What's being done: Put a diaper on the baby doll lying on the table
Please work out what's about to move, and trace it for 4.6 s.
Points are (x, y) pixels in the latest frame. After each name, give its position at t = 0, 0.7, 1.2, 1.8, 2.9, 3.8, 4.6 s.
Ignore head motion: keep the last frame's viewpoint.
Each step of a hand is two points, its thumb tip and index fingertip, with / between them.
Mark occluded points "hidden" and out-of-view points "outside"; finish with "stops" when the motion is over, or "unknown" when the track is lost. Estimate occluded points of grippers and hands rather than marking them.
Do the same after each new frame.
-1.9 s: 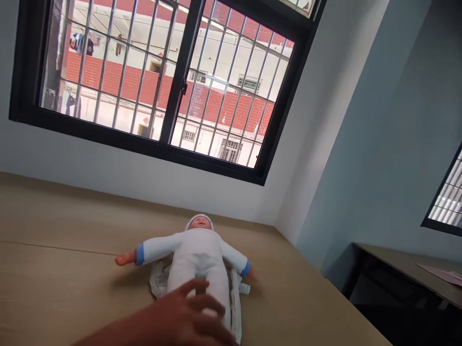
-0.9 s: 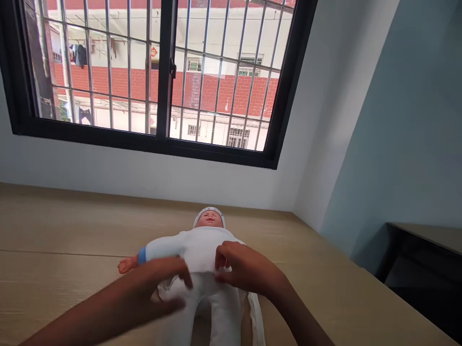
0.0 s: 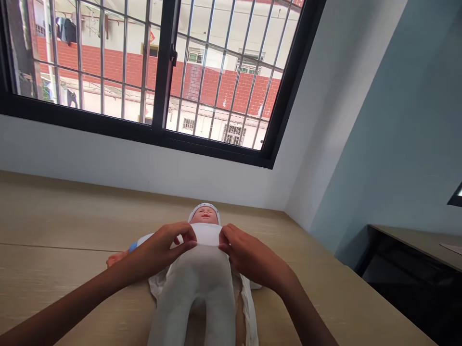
white doll shirt with blue cuffs: (206, 235) (205, 236) (201, 239) (196, 237) (203, 235) stops
left hand: (197, 241)/(190, 250) (197, 241)/(186, 249) (189, 243)/(176, 252) (179, 242)/(180, 241) (194, 241)/(187, 249) (191, 250)/(191, 256) (187, 250)/(189, 249)
right hand: (226, 245)/(229, 253) (220, 233)/(219, 228) (218, 241)/(215, 240) (213, 257)/(206, 251) (219, 246)/(217, 251) (219, 256)/(217, 254) (228, 258)/(219, 249)

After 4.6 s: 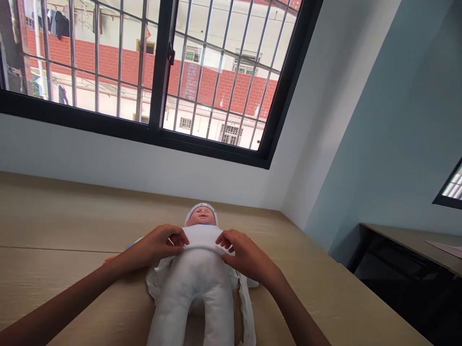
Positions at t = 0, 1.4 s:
white doll shirt with blue cuffs: (201, 237) (199, 246)
left hand: (185, 249)/(187, 249) (178, 277)/(172, 263)
right hand: (226, 256)/(217, 248) (215, 284)/(221, 264)

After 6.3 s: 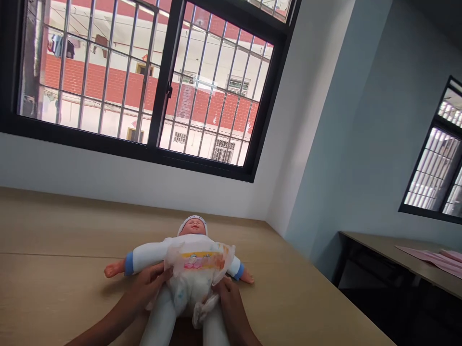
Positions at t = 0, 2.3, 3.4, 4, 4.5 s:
white diaper with colorful waistband: (196, 277) (190, 273) (186, 268) stops
left hand: (177, 266)/(174, 285) (169, 266)/(163, 272) (231, 306)/(226, 288) (227, 300)/(225, 294) (227, 300)/(223, 292)
right hand: (216, 283)/(212, 289) (213, 260)/(220, 265) (223, 304)/(228, 289) (228, 296)/(224, 289) (235, 268)/(232, 262)

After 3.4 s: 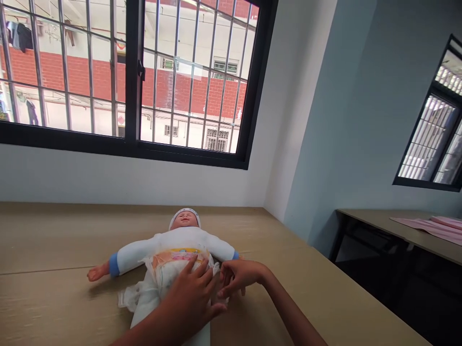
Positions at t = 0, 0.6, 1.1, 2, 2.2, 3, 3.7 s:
left hand: (227, 307)/(221, 286) (223, 301)/(220, 292) (222, 300)/(218, 290) (227, 310)/(218, 297) (229, 311)/(220, 293) (228, 307)/(219, 288) (227, 304)/(220, 286)
right hand: (219, 304)/(225, 286) (225, 293)/(220, 287) (231, 263)/(227, 257) (201, 253)/(207, 251) (210, 236)/(207, 242) (209, 252)/(208, 253) (210, 253)/(213, 256)

